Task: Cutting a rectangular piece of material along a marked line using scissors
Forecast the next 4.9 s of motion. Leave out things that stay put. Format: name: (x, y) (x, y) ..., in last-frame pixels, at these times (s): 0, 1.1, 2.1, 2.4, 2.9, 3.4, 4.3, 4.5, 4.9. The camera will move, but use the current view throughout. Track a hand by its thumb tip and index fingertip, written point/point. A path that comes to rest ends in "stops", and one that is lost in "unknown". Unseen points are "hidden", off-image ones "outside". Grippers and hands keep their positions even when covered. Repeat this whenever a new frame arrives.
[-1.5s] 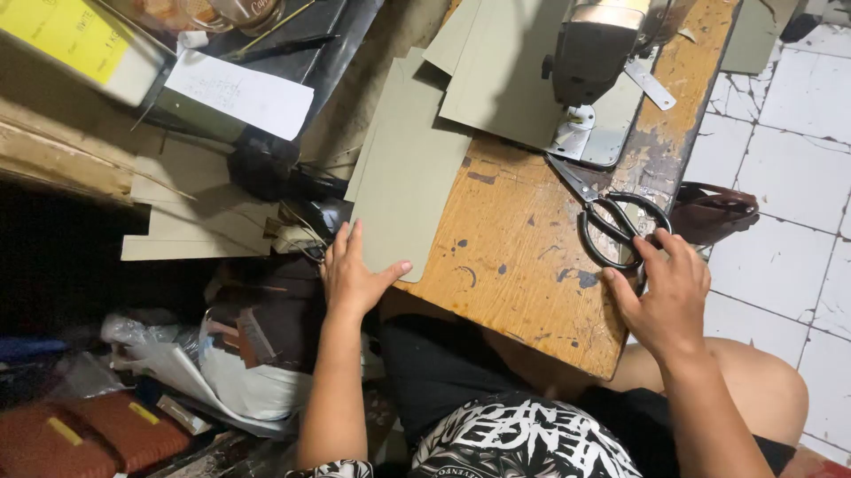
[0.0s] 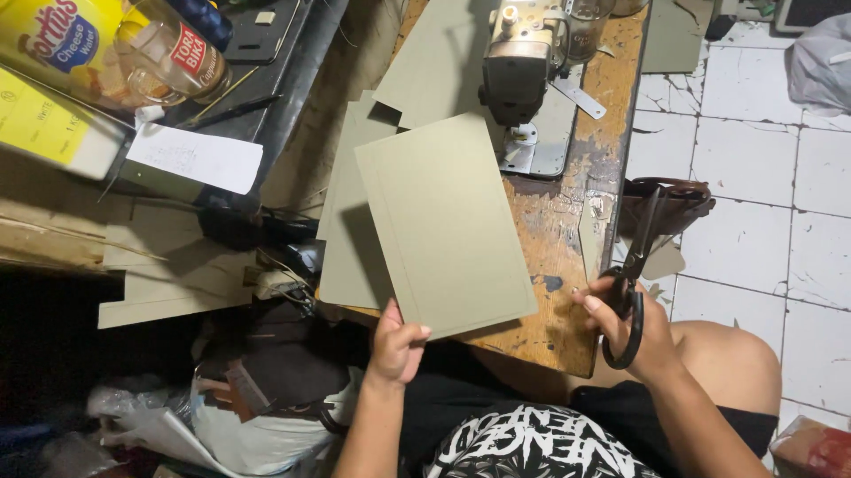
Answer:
grey-green cardboard sheet with marked outline: (445, 223) (424, 186) (437, 187) (435, 188) (434, 191) (438, 188) (456, 199) stops
large black scissors: (633, 272) (657, 297) (587, 328) (584, 329) (578, 325) stops
left hand: (425, 335)/(415, 297) (434, 270)/(424, 244) (432, 274)/(422, 244) (429, 274)/(419, 244) (430, 273)/(421, 241) (435, 280)/(425, 250) (455, 296)/(451, 265) (451, 297)/(450, 268) (446, 301)/(443, 270)
right hand: (585, 298)/(590, 288) (604, 344)/(604, 291) (560, 346)/(576, 360) (561, 349)/(585, 369) (555, 350)/(587, 375) (553, 345)/(583, 370) (552, 341)/(569, 356) (555, 338)/(574, 362) (549, 343)/(576, 364)

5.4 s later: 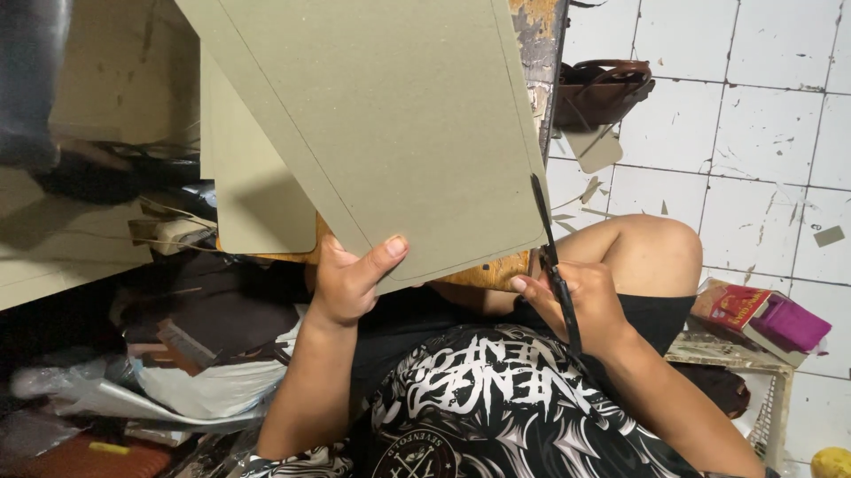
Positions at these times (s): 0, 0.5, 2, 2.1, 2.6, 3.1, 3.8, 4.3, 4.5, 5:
grey-green cardboard sheet with marked outline: (387, 117) (402, 120) (384, 135) (381, 136) (391, 144) (391, 147) (384, 140) (419, 156) stops
left hand: (394, 247)/(386, 210) (401, 256)/(398, 221) (390, 242)/(376, 193) (389, 244)/(376, 194) (398, 253)/(390, 203) (399, 250)/(391, 201) (383, 254)/(379, 214) (402, 259)/(402, 227) (405, 264)/(401, 225) (411, 269)/(406, 223)
right hand: (516, 282)/(547, 308) (518, 275)/(544, 299) (512, 282)/(546, 306) (515, 284)/(544, 307) (523, 286)/(555, 307) (521, 289)/(555, 311) (525, 308)/(543, 313) (539, 299)/(525, 269) (540, 299)/(532, 284) (531, 297)/(556, 297)

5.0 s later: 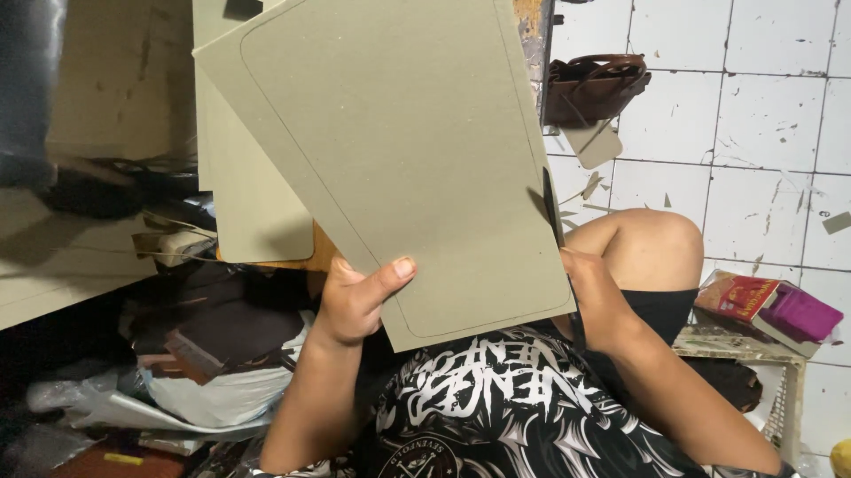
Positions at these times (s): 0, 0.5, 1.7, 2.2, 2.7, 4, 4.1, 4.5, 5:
grey-green cardboard sheet with marked outline: (410, 162) (407, 164) (415, 184) (413, 190) (419, 197) (434, 205) (434, 204) (435, 203) (439, 232)
large black scissors: (562, 250) (559, 250) (549, 247) (544, 243) (545, 243) (552, 239) (552, 239) (551, 238) (542, 240)
left hand: (406, 273)/(399, 227) (406, 274)/(396, 225) (369, 258)/(370, 213) (387, 259)/(382, 219) (393, 269)/(386, 224) (407, 275)/(406, 235) (407, 275)/(404, 233) (409, 278)/(404, 234) (395, 266)/(389, 221)

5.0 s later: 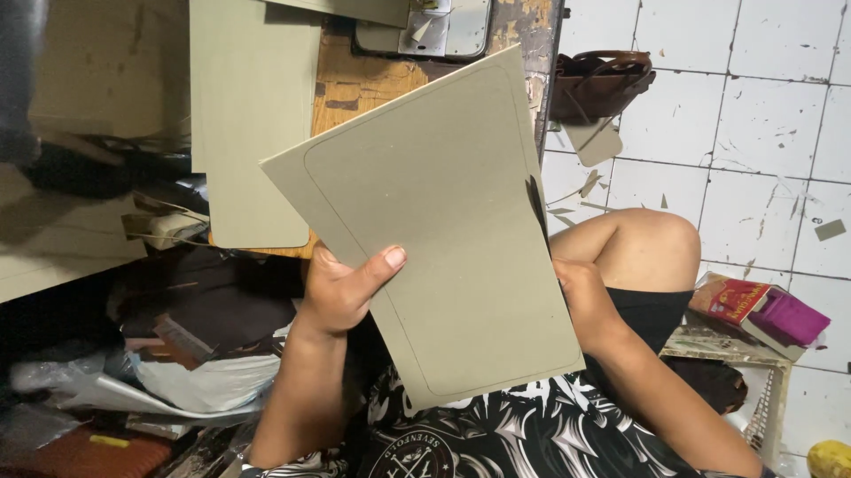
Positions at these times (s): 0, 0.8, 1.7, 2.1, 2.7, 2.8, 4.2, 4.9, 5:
grey-green cardboard sheet with marked outline: (443, 228) (447, 239) (453, 250) (454, 250) (476, 253) (477, 251) (479, 264) stops
large black scissors: (545, 239) (548, 241) (552, 235) (551, 236) (568, 227) (571, 226) (566, 224) stops
left hand: (397, 261)/(393, 215) (400, 269)/(393, 223) (407, 272)/(408, 237) (408, 275)/(409, 241) (425, 277)/(428, 242) (425, 278)/(428, 241) (427, 284)/(434, 255) (432, 295)/(433, 254) (405, 277)/(417, 240)
right hand: (523, 292)/(547, 301) (524, 284)/(557, 305) (525, 282)/(557, 300) (523, 282)/(558, 304) (530, 279)/(559, 289) (532, 280)/(563, 289) stops

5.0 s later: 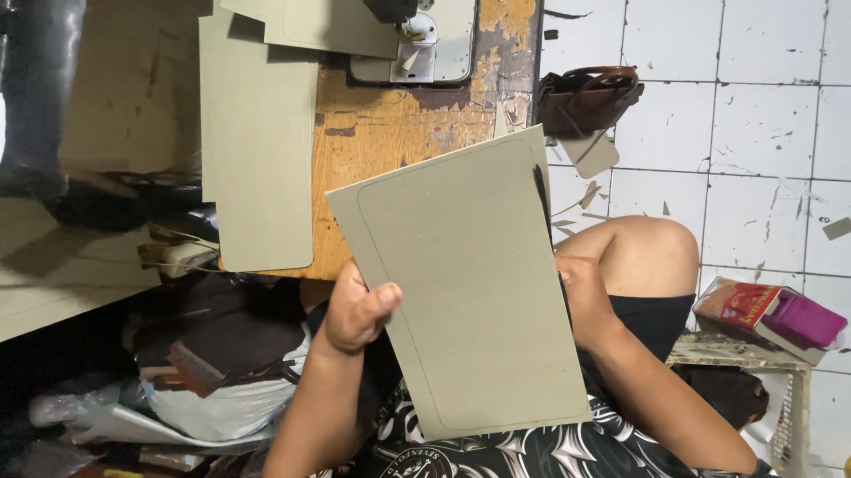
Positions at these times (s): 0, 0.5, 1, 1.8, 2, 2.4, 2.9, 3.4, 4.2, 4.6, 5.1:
grey-green cardboard sheet with marked outline: (468, 280) (473, 284) (476, 284) (480, 284) (479, 284) (481, 284) (473, 287) (472, 286) (474, 286) (467, 281) (451, 279)
large black scissors: (549, 232) (559, 229) (565, 222) (565, 220) (564, 219) (565, 217) (565, 212) (571, 215) (575, 213) (570, 209) (567, 210)
left hand: (399, 291)/(409, 255) (414, 271)/(416, 244) (415, 272)/(416, 241) (417, 276)/(421, 251) (418, 275)/(419, 248) (424, 277)/(421, 239) (422, 273)/(428, 250) (422, 274)/(430, 251) (421, 275)/(427, 254) (416, 273)/(423, 250) (405, 262)/(413, 235)
right hand: (524, 284)/(559, 299) (529, 281)/(556, 294) (528, 269)/(545, 280) (536, 263)/(570, 285) (536, 263)/(575, 285) (536, 257)/(574, 281) (527, 252)/(545, 266) (533, 251)/(553, 270) (539, 240)/(557, 265) (547, 216)/(537, 248) (539, 229)/(558, 255)

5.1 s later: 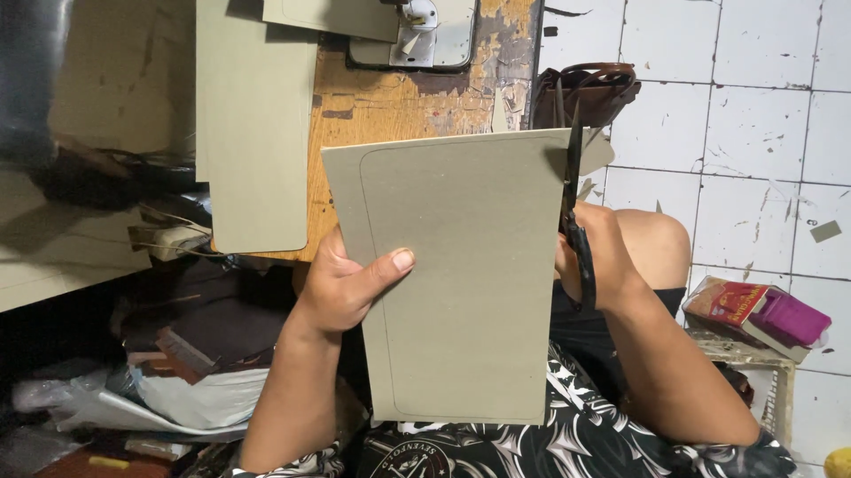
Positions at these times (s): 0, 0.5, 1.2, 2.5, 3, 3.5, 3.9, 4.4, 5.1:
grey-green cardboard sheet with marked outline: (453, 271) (444, 273) (428, 265) (391, 271) (381, 272) (385, 183) (350, 198) (336, 201) (311, 195)
large black scissors: (570, 206) (569, 206) (568, 207) (566, 233) (564, 242) (557, 221) (547, 232) (543, 236) (542, 249)
left hand: (407, 253)/(416, 226) (402, 255)/(412, 225) (391, 243)/(407, 210) (349, 252)/(371, 177) (347, 250)/(374, 190) (452, 266)/(461, 228) (479, 221)/(498, 226) (468, 217)/(493, 237) (453, 227)/(474, 248)
right hand: (541, 224)/(560, 251) (540, 221)/(560, 251) (533, 215)/(541, 234) (547, 269)/(570, 279) (552, 280)/(588, 291) (526, 238)/(543, 269) (513, 254)/(522, 270) (509, 258)/(516, 265) (506, 273)/(522, 284)

